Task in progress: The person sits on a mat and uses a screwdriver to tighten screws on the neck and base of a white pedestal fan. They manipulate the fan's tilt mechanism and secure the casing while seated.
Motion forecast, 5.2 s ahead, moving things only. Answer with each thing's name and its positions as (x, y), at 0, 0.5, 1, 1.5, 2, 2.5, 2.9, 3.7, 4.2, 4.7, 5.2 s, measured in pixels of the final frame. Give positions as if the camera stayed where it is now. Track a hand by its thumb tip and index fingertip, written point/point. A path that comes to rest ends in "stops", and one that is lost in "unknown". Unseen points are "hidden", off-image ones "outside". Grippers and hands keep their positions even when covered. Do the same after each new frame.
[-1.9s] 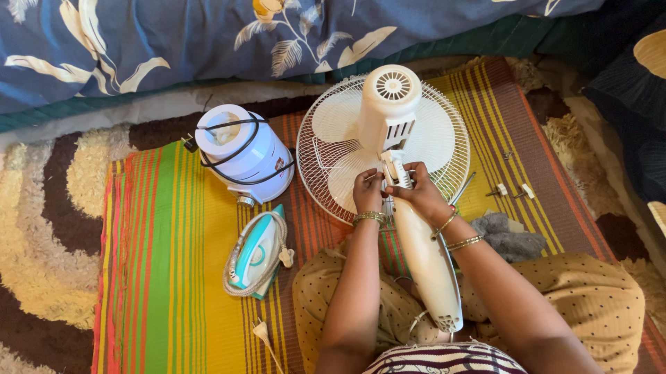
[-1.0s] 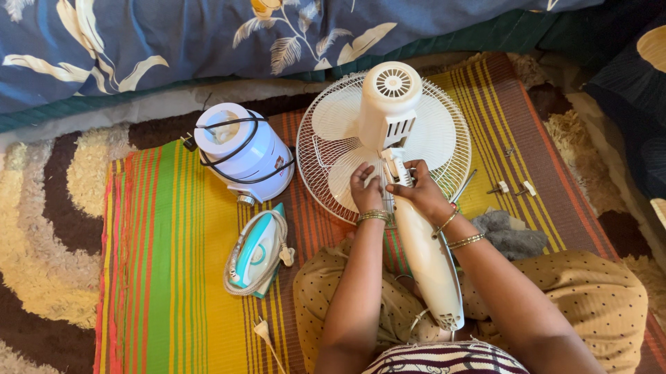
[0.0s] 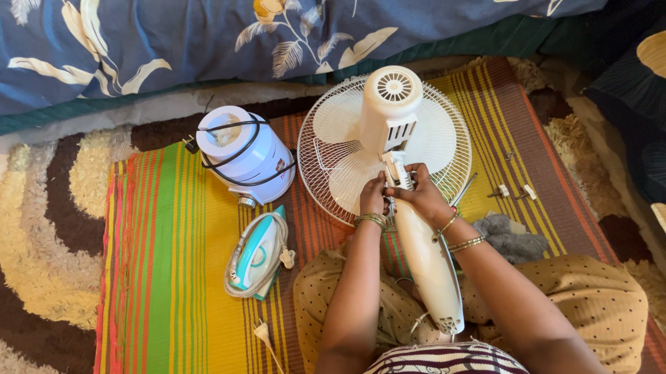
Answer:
screwdriver with stars-and-stripes handle: hidden hidden hidden hidden hidden (437, 219) (437, 219) (439, 217) (434, 216) (457, 202) (604, 192)
removable metal screwdriver shaft: (466, 187) (466, 187) (466, 187) (466, 187) (466, 187) (466, 187) (466, 187) (470, 192) (465, 194) (485, 190) (545, 235)
left hand: (381, 172)/(388, 181) (379, 177)/(382, 178) (378, 173)/(381, 178) (381, 178)/(383, 177) (382, 181)/(383, 178) (375, 182)/(378, 174) (370, 177)/(370, 172) (367, 186)/(367, 180) (363, 198)/(360, 190) (349, 218)/(346, 209) (483, 242)/(474, 217)
right hand: (388, 192)/(406, 173) (387, 192)/(404, 174) (386, 193)/(403, 174) (388, 194)/(405, 174) (389, 192)/(406, 169) (451, 183)/(461, 171) (451, 209)/(452, 204) (430, 230)/(424, 229) (428, 231)/(423, 224) (444, 222)/(442, 217) (643, 185)/(610, 180)

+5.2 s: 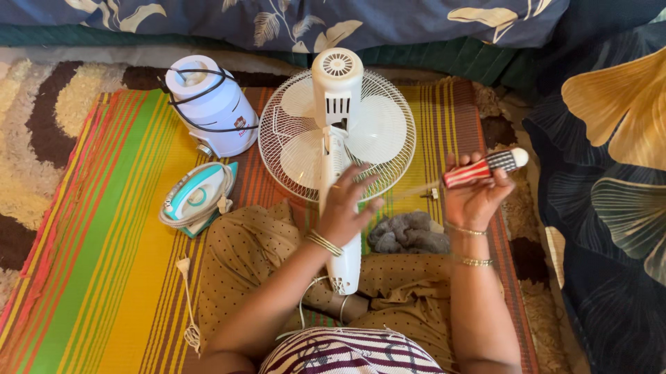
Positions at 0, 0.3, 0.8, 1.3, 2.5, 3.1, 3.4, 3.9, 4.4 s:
screwdriver with stars-and-stripes handle: (477, 170) (455, 191) (462, 168) (399, 170) (382, 181) (350, 204) (350, 214) (374, 184) (426, 150)
removable metal screwdriver shaft: (414, 191) (418, 212) (361, 175) (315, 166) (311, 183) (309, 202) (317, 205) (337, 172) (375, 123)
left hand: (379, 201)/(376, 178) (408, 222)/(400, 229) (372, 183)/(368, 168) (339, 166)/(331, 165) (357, 183)/(357, 182) (234, 177)/(264, 158) (251, 170)/(295, 174) (303, 165)/(307, 156) (336, 152)/(324, 143)
right hand: (498, 164)/(480, 158) (480, 164)/(470, 170) (493, 155)/(467, 153) (423, 164)/(406, 163) (401, 185)/(395, 169) (364, 213)/(364, 196) (367, 215)/(362, 210) (379, 192)/(383, 182) (437, 157)/(443, 146)

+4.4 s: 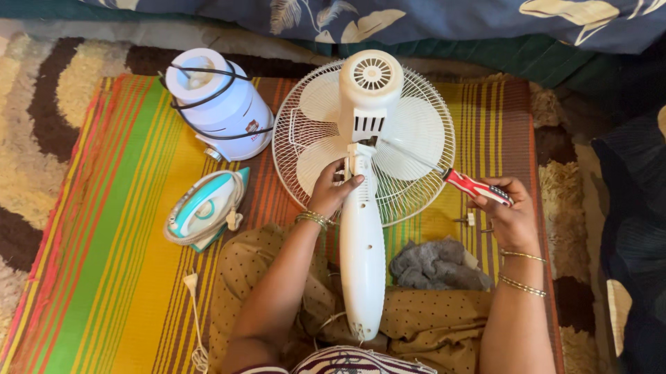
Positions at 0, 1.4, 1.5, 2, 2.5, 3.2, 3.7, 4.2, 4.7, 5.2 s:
screwdriver with stars-and-stripes handle: (468, 185) (457, 163) (459, 164) (453, 169) (451, 153) (457, 157) (452, 158) (450, 162) (452, 157) (454, 163)
removable metal screwdriver shaft: (412, 156) (398, 159) (399, 160) (396, 163) (394, 155) (398, 161) stops
right hand: (482, 198)/(491, 184) (481, 174)/(494, 154) (481, 174)/(493, 160) (467, 176)/(493, 163) (472, 160)/(481, 136) (475, 163)/(499, 137) (475, 157)/(481, 162) (477, 172)/(488, 154) (466, 169)/(494, 143) (479, 167)/(491, 155)

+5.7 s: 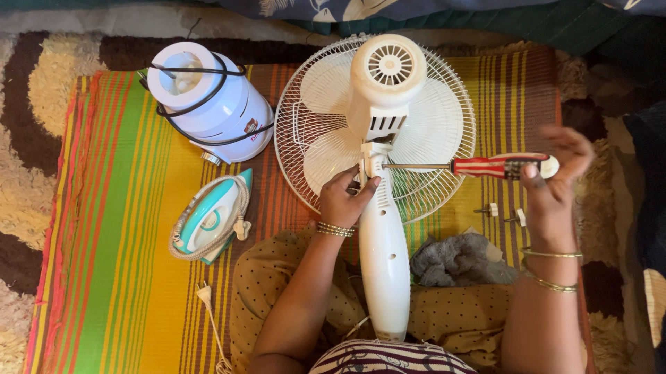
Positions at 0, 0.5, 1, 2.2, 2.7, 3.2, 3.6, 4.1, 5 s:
left hand: (378, 181)/(356, 166) (379, 179)/(358, 164) (379, 181)/(361, 166) (378, 182)/(362, 167) (366, 176)/(358, 177) (353, 172)/(357, 170) stops
right hand: (517, 162)/(550, 142) (510, 163)/(533, 155) (515, 159)/(531, 160) (535, 160)/(522, 174) (519, 181)/(519, 165) (505, 189)/(525, 144) (508, 183)/(522, 159) (508, 188)/(520, 165) (504, 179)/(524, 153)

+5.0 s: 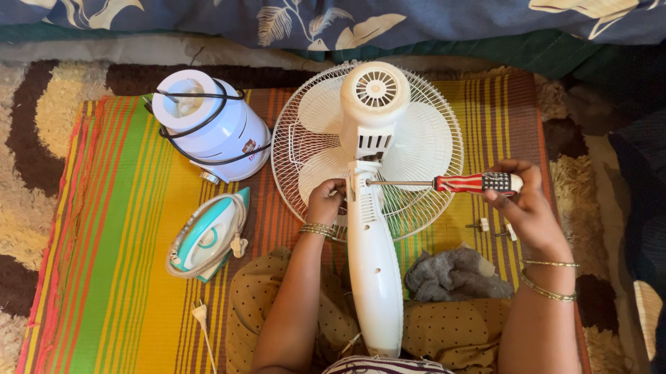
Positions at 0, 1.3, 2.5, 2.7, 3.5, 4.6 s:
screwdriver with stars-and-stripes handle: (466, 184) (463, 189) (448, 195) (449, 194) (456, 189) (449, 183)
left hand: (344, 190)/(348, 184) (342, 189)/(345, 184) (339, 190)/(342, 185) (337, 187)/(344, 187) (367, 200)/(343, 182) (367, 200)/(347, 182)
right hand: (487, 191)/(504, 167) (485, 200)/(499, 178) (461, 216)/(484, 187) (464, 213)/(489, 188) (477, 196)/(494, 192) (483, 194)/(510, 154)

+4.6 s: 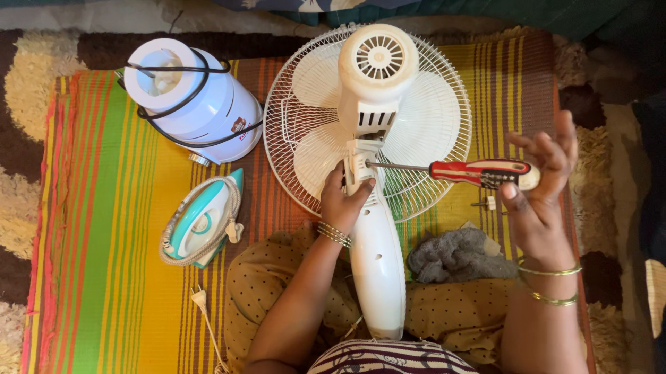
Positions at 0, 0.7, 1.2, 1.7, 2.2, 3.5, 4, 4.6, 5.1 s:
white pedestal fan: (366, 157) (365, 155) (366, 153) (352, 172) (368, 180) (393, 166) (378, 148) (372, 138) (369, 137)
screwdriver with stars-and-stripes handle: (468, 172) (459, 169) (453, 163) (510, 176) (503, 184) (460, 174) stops
removable metal screwdriver shaft: (399, 166) (391, 164) (388, 153) (434, 152) (473, 133) (483, 132) stops
left hand: (373, 182)/(351, 163) (370, 179)/(356, 161) (371, 175)/(352, 158) (363, 259)/(362, 241) (378, 241)/(375, 236) (396, 199)/(401, 196) (401, 185)/(399, 188) (384, 175)/(367, 189) (381, 169)/(363, 190)
right hand: (504, 180)/(538, 135) (466, 175)/(496, 154) (466, 164)/(492, 173) (561, 176)/(547, 192) (542, 209)/(515, 216) (411, 239)/(413, 213) (391, 251)/(410, 213) (361, 241)/(383, 211) (357, 243)/(384, 216)

